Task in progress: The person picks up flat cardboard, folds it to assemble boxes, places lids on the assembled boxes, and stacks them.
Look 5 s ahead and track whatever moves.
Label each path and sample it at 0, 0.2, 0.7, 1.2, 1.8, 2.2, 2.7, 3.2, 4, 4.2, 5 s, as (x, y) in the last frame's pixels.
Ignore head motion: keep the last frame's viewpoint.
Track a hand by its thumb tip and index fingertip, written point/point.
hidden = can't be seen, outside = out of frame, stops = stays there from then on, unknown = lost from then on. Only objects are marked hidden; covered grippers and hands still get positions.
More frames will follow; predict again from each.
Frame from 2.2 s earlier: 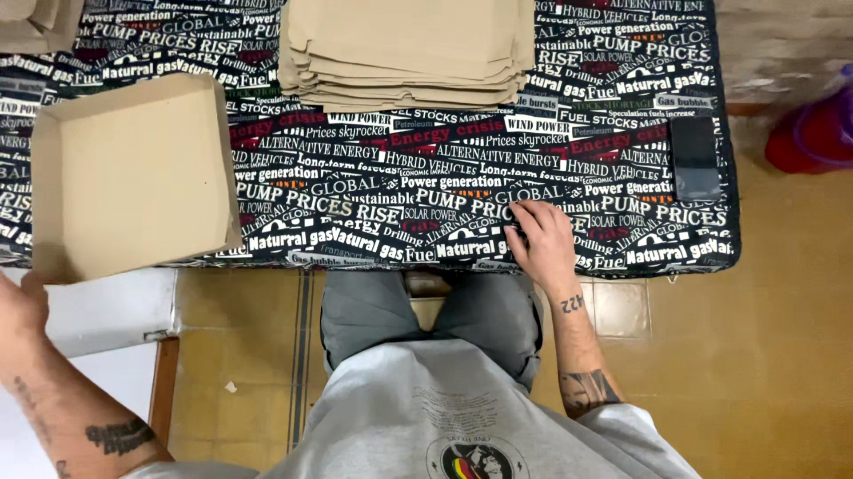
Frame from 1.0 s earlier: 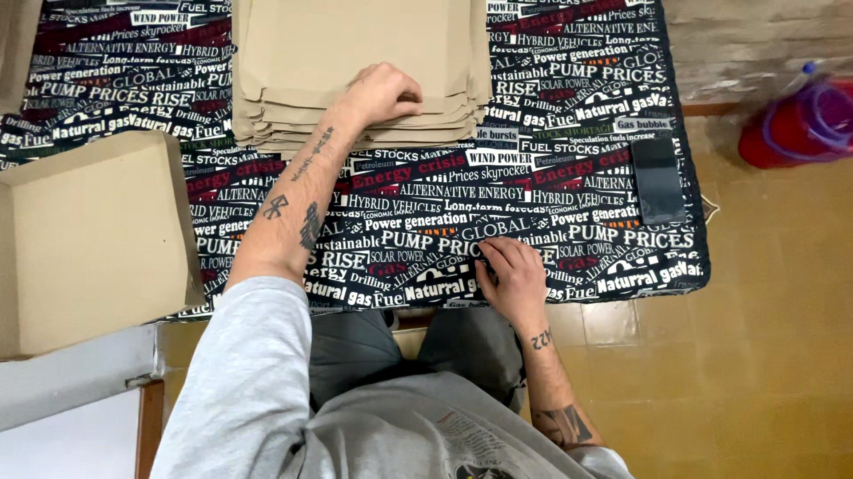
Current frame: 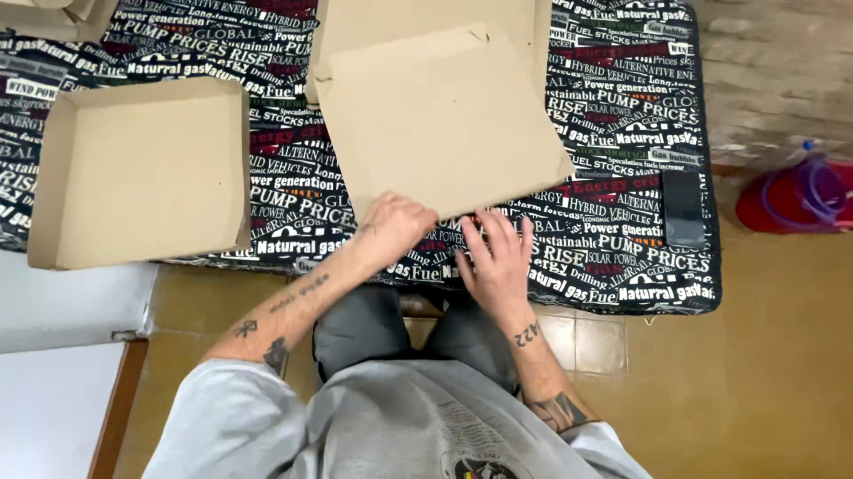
folded cardboard box lid: (144, 173) (144, 173) (144, 173) (144, 173) (144, 173) (144, 173) (144, 173) (144, 173) (144, 173) (144, 173) (145, 193)
cardboard box base blank: (440, 126) (436, 180) (433, 197) (445, 195) (431, 215) (460, 228) (473, 227) (469, 232) (439, 232) (441, 229) (422, 231)
left hand: (432, 223)/(426, 222) (407, 300)/(401, 272) (374, 301)/(362, 287) (381, 294)/(380, 287) (329, 292)/(324, 274) (368, 306)/(370, 306) (391, 305)/(389, 304) (377, 302)/(395, 293) (381, 339)/(374, 304) (356, 332)/(355, 313) (274, 246)/(234, 229)
right hand: (460, 249)/(461, 222) (442, 277)/(432, 269) (435, 290)/(428, 284) (436, 291)/(423, 285) (522, 271)/(515, 279) (432, 311)/(427, 307) (436, 312)/(430, 309) (424, 321)/(416, 321) (439, 316)/(431, 311) (444, 314)/(435, 311) (407, 321)/(398, 321)

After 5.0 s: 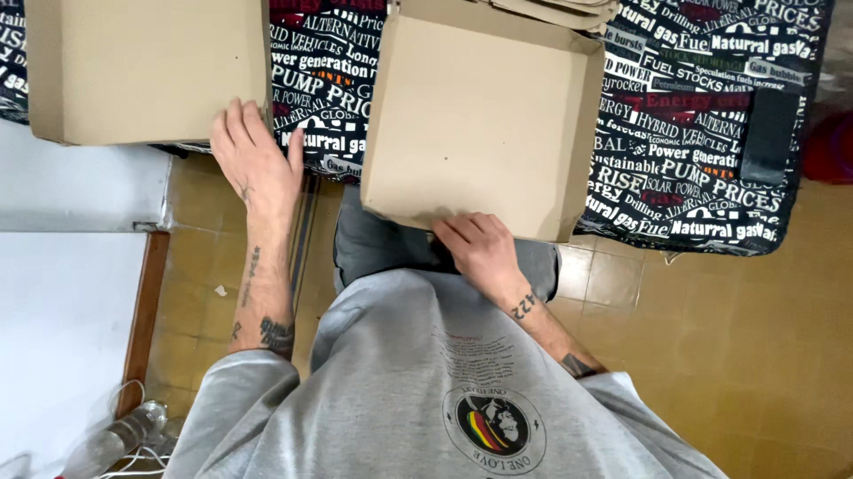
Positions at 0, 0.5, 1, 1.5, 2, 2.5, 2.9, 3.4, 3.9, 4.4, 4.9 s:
folded cardboard box lid: (152, 59) (179, 67) (541, 103) (479, 120) (473, 117) (480, 108) (480, 97) (492, 86) (502, 87) (491, 112) (486, 108)
cardboard box base blank: (482, 122) (460, 121) hidden hidden hidden hidden hidden hidden hidden hidden hidden
left hand: (302, 133)/(258, 106) (169, 188)/(174, 187) (313, 186)/(347, 175) (362, 206)/(346, 203) (353, 207)/(343, 198) (368, 176)/(346, 154) outside/(375, 10) outside outside/(367, 0) outside/(381, 9) (352, 26)/(375, 11)
right hand: (446, 229)/(437, 228) (485, 239)/(489, 217) (602, 238)/(626, 210) (562, 216)/(569, 201) (555, 204)/(568, 188) (548, 189)/(574, 168) (581, 38)/(578, 67) (595, 12)/(589, 24) (594, 19)/(596, 32) (586, 25)/(578, 18) (587, 20)/(575, 10)

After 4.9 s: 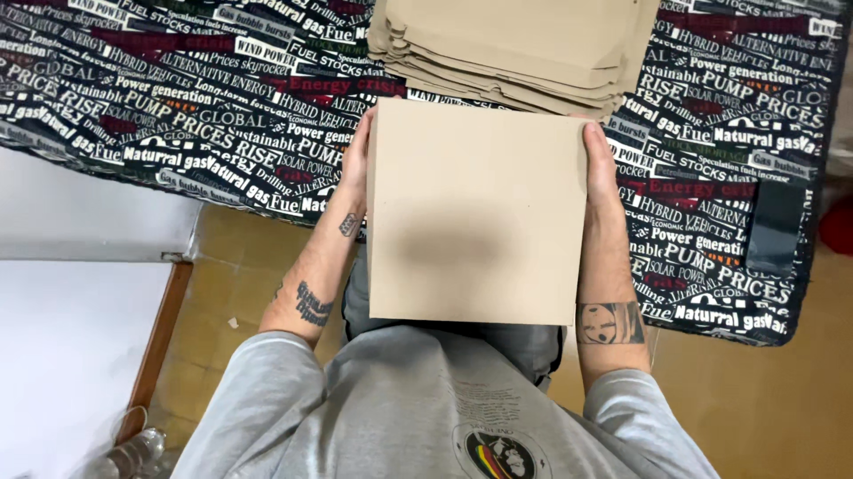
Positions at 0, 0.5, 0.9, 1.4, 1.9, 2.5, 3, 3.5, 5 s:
folded cardboard box lid: (477, 213) (476, 212) (458, 214) (443, 72) (343, 35) outside outside outside outside
cardboard box lid blank: (517, 29) (517, 29) (517, 29) (517, 29) (517, 29) (517, 29) (517, 29) (517, 29) (562, 63)
left hand: (368, 120)/(389, 107) (340, 124)/(386, 96) (360, 126)/(364, 106) (330, 225)/(372, 190) (353, 159)/(342, 144) outside outside outside (492, 127)/(496, 132)
right hand: (581, 123)/(571, 112) (578, 124)/(573, 113) (565, 135)/(551, 121) (572, 133)/(554, 126) (405, 180)/(431, 140) (475, 236)/(486, 207) unknown

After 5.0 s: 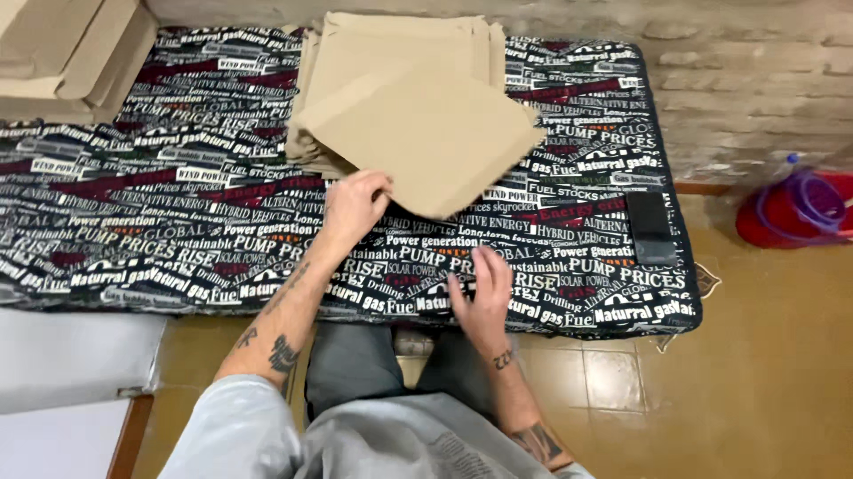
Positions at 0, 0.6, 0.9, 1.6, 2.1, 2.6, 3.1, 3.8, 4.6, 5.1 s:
cardboard box lid blank: (424, 136) (411, 198) (419, 195) (395, 231) (427, 229) (419, 248) (407, 252) (386, 297) (446, 251) (374, 262)
left hand: (388, 192)/(391, 194) (353, 308)/(351, 304) (374, 298)/(373, 292) (324, 322)/(324, 319) (328, 332)/(329, 329) (319, 328)/(334, 312) (322, 341)/(322, 339) (276, 328)/(284, 313) (351, 342)/(351, 318) (265, 350)/(264, 350)
right hand: (448, 274)/(462, 251) (399, 291)/(402, 285) (395, 295)/(396, 289) (444, 293)/(440, 280) (408, 327)/(396, 323) (392, 348)/(386, 355) (459, 302)/(449, 294) (422, 374)/(422, 382) (408, 336)/(395, 333) (366, 372)/(356, 363)

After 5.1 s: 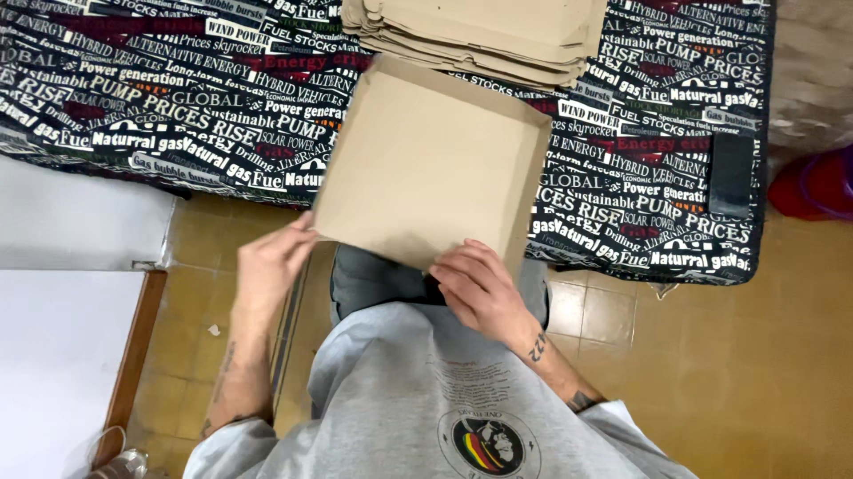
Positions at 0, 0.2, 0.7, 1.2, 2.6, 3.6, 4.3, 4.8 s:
cardboard box lid blank: (433, 166) (366, 183) (326, 142) (234, 103) (220, 112) stops
cardboard box base blank: (480, 24) (480, 24) (480, 24) (480, 24) outside (514, 126) (525, 123) (510, 159)
left hand: (317, 242)/(317, 242) (246, 247)/(244, 245) (205, 204)/(191, 187) (158, 163)/(109, 159) (548, 93)/(558, 86) (432, 229)/(432, 227) (441, 234)/(451, 221) (398, 234)/(396, 230)
right hand: (438, 280)/(430, 269) (464, 257)/(467, 234) (409, 199)/(420, 161) (349, 168)/(340, 128) (553, 199)/(566, 179) (470, 233)/(473, 228) (474, 239)/(465, 240) (584, 219)/(580, 211)

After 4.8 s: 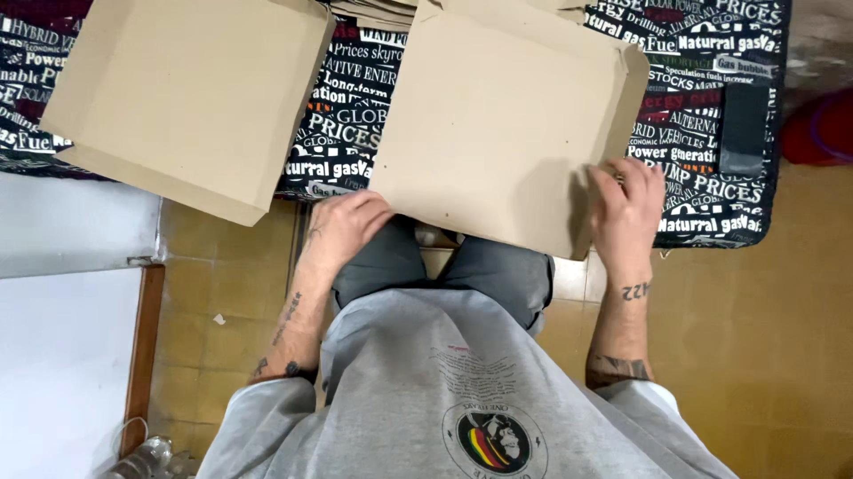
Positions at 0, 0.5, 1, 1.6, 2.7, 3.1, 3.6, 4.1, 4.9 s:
cardboard box base blank: (507, 128) (525, 134) (525, 140) (489, 138) (512, 131) (509, 144) (486, 152) (498, 148) (444, 150)
left hand: (392, 214)/(389, 210) (406, 219)/(407, 216) (401, 209)/(420, 200) (385, 219)/(379, 217) (422, 229)/(424, 226) (397, 227)/(405, 202) (367, 208)/(369, 198) (364, 220)/(368, 218) (316, 203)/(285, 180)
right hand: (588, 184)/(583, 175) (487, 234)/(476, 229) (477, 251)/(464, 253) (557, 194)/(553, 188) (466, 234)/(458, 236) (466, 263)/(458, 263) (583, 200)/(578, 205) (458, 243)/(448, 239) (426, 255)/(416, 257)

